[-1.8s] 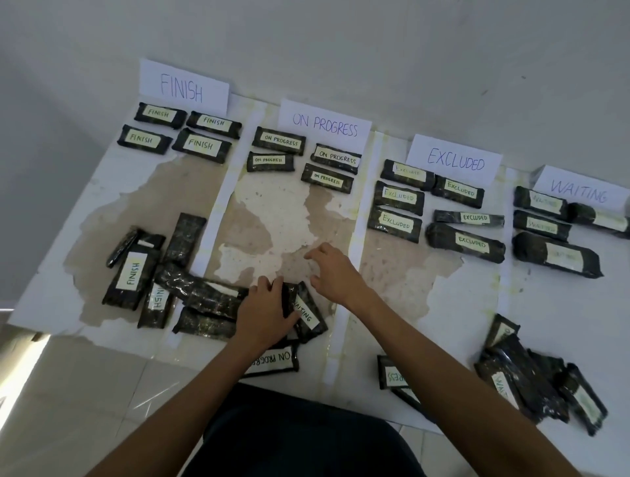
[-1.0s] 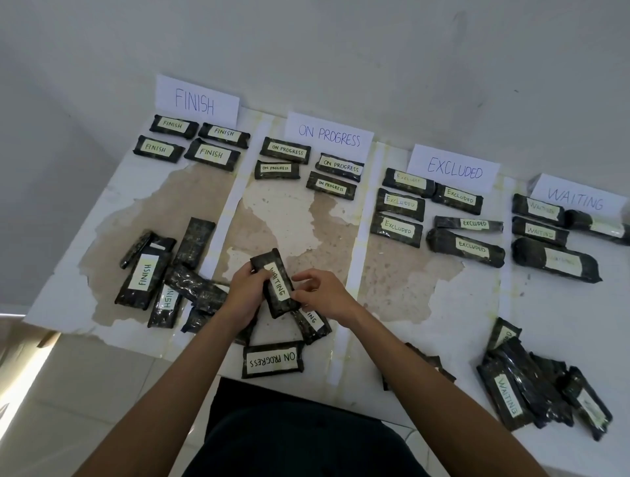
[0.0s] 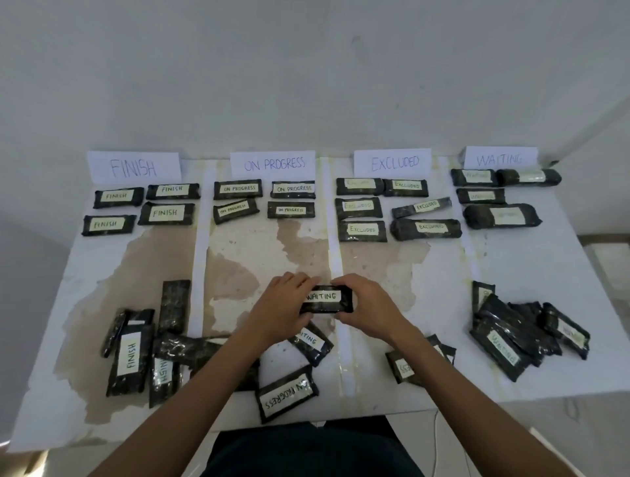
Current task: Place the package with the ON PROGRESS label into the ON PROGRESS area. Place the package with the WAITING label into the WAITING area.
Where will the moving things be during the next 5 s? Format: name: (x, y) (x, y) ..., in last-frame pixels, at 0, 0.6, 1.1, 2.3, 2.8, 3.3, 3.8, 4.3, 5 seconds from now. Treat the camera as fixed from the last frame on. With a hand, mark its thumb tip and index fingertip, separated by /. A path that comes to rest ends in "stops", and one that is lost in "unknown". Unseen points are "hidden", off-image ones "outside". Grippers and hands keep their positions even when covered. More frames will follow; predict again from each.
black package labeled WAITING: (323, 298) (454, 263) (521, 206) (542, 198) (536, 198) stops
black package labeled FINISH: (566, 330) (566, 330) (566, 330) (566, 330) (566, 330) (565, 327) (547, 287) (419, 286) (253, 269)
left hand: (312, 312)/(319, 275) (452, 279)/(446, 253) (520, 216)/(517, 194) (542, 202)/(538, 189) (548, 247)/(545, 235) (538, 300)/(539, 290) (522, 300)/(520, 286) (394, 274)/(407, 266) (218, 255)/(217, 246)
right hand: (336, 314)/(332, 281) (496, 274)/(499, 253) (530, 255)/(531, 240) (537, 251)/(535, 241) (555, 268)/(547, 258) (560, 335)/(556, 306) (547, 287)/(558, 271) (429, 305)/(425, 258) (271, 287)/(263, 251)

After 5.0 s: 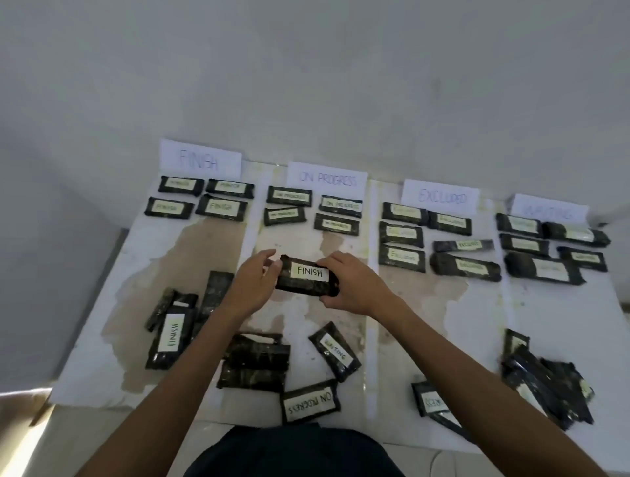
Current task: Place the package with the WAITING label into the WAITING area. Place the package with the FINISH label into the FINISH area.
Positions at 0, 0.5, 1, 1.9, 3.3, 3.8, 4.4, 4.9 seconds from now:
black package labeled FINISH: (307, 276) (216, 240) (206, 233) stops
small package labeled FINISH: (160, 309) (160, 309) (160, 309) (156, 296) (160, 232) stops
left hand: (278, 258)/(275, 248) (184, 260)/(178, 241) (180, 261)/(175, 244) (142, 297)/(149, 285) (156, 237)/(153, 225) (159, 282)/(161, 272) (169, 346)/(160, 325) (170, 360)/(155, 320)
right hand: (320, 297)/(317, 261) (226, 257)/(231, 232) (218, 251)/(221, 223) (194, 290)/(188, 275) (168, 241)/(173, 227) (181, 279)/(168, 269) (189, 323)/(163, 313) (184, 328)/(162, 317)

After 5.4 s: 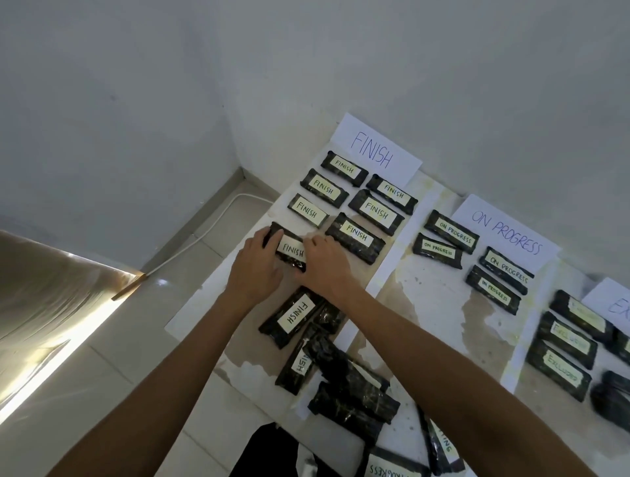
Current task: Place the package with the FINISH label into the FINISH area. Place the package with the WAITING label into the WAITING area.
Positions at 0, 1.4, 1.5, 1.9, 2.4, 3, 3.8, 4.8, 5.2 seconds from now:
black package labeled FINISH: (292, 316) (306, 302) (314, 297) (335, 272) (332, 267) (336, 269) stops
slim black package labeled WAITING: (328, 317) (328, 317) (328, 317) (328, 317) (328, 317) (328, 317) (370, 335) (418, 357) (579, 467)
left hand: (276, 270)/(278, 232) (304, 312)/(299, 297) (312, 309)/(307, 292) (328, 281)/(324, 273) (298, 273)/(296, 244) (299, 263)/(294, 236) (325, 340)/(331, 310) (390, 337)/(392, 326) (514, 430)/(523, 382)
right hand: (292, 267)/(304, 241) (325, 320)/(336, 293) (315, 325)/(327, 289) (338, 298)/(350, 267) (347, 287)/(349, 260) (347, 293)/(352, 264) (384, 331)/(376, 322) (403, 362)/(409, 324) (547, 464)/(550, 417)

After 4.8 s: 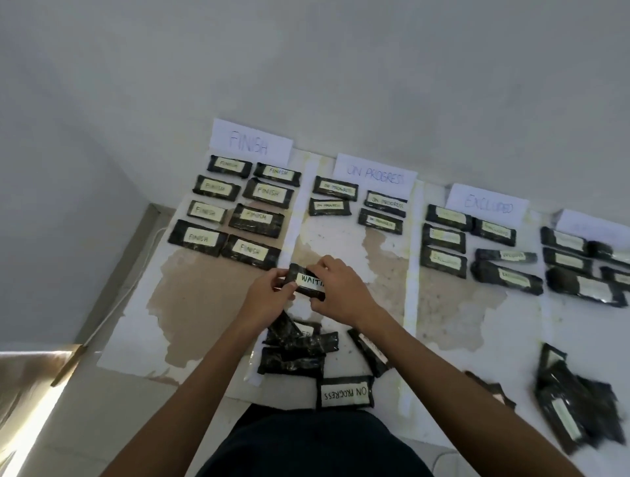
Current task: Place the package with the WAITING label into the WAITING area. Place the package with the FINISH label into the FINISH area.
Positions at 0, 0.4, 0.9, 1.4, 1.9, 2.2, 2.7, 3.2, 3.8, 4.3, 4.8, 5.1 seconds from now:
slim black package labeled WAITING: (308, 282) (427, 305) (572, 337) outside outside outside stops
thick black package labeled FINISH: (597, 398) (597, 398) (597, 398) (597, 398) (597, 398) (597, 398) (597, 398) (597, 398) (600, 398) (599, 391) (576, 382) (552, 379)
left hand: (293, 281)/(294, 273) (398, 307)/(395, 271) (520, 321)/(518, 289) (586, 318)/(587, 295) (578, 323)/(586, 308) (567, 336)/(579, 319) (579, 330)/(587, 313) (571, 377)/(577, 360) (571, 395)/(572, 373) (582, 378)/(576, 367) (575, 358)/(557, 344) (584, 363)/(586, 357)
right hand: (312, 297)/(309, 266) (432, 322)/(425, 290) (583, 356)/(569, 325) outside outside outside outside (616, 395)/(607, 365) (594, 407)/(604, 396) (600, 410)/(621, 379) (583, 411)/(589, 404) (587, 371)/(579, 356)

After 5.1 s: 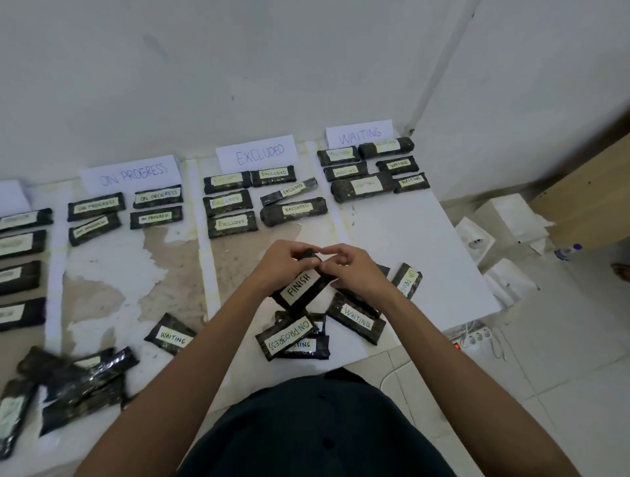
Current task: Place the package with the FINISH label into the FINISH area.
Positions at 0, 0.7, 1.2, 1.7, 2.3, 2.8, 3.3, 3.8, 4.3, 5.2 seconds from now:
thick black package labeled FINISH: (301, 285) (224, 291) (67, 332) outside outside stops
long black package labeled FINISH: (12, 417) (12, 417) (12, 417) (12, 417) (12, 419) (11, 420) (1, 398) outside outside outside
black package labeled ON PROGRESS: (49, 370) (49, 370) (49, 370) (49, 370) (49, 370) (49, 370) (49, 370) (49, 370) (49, 370) (67, 364)
left hand: (317, 259)/(322, 252) (209, 277)/(196, 269) (36, 340)/(34, 330) outside outside outside outside outside outside (57, 384)/(59, 368)
right hand: (320, 264)/(320, 253) (239, 308)/(214, 267) (81, 354)/(63, 314) outside (19, 384)/outside (20, 396)/(7, 390) outside outside (18, 366)/(1, 340) (73, 384)/(82, 347)

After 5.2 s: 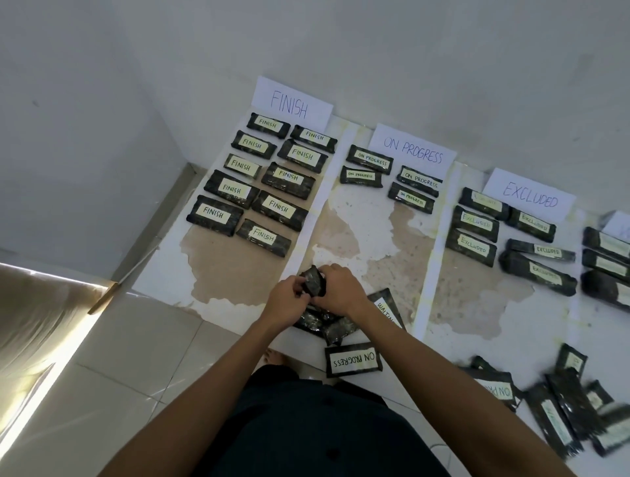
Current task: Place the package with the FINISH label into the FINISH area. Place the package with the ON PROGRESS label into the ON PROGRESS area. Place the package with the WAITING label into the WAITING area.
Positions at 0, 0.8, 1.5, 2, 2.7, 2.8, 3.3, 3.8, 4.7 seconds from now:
black package labeled ON PROGRESS: (313, 281) (370, 273) (410, 257) (407, 233) (415, 219) (415, 218) (409, 218) stops
wide black package labeled WAITING: (387, 310) (387, 310) (387, 310) (387, 310) (387, 310) (387, 310) (387, 310) (385, 310) (579, 343)
left hand: (306, 294)/(305, 280) (347, 273)/(346, 256) (408, 274)/(393, 238) (388, 239)/(402, 217) (395, 219)/(411, 212) (396, 219)/(410, 212) (401, 250)/(410, 238) (380, 309)/(378, 285) (534, 324)/(538, 297)
right hand: (310, 299)/(320, 272) (377, 284)/(373, 252) (404, 262)/(406, 261) (414, 246)/(420, 227) (429, 235)/(426, 223) (429, 234)/(425, 222) (422, 260)/(419, 249) (384, 335)/(398, 306) (597, 372)/(586, 331)

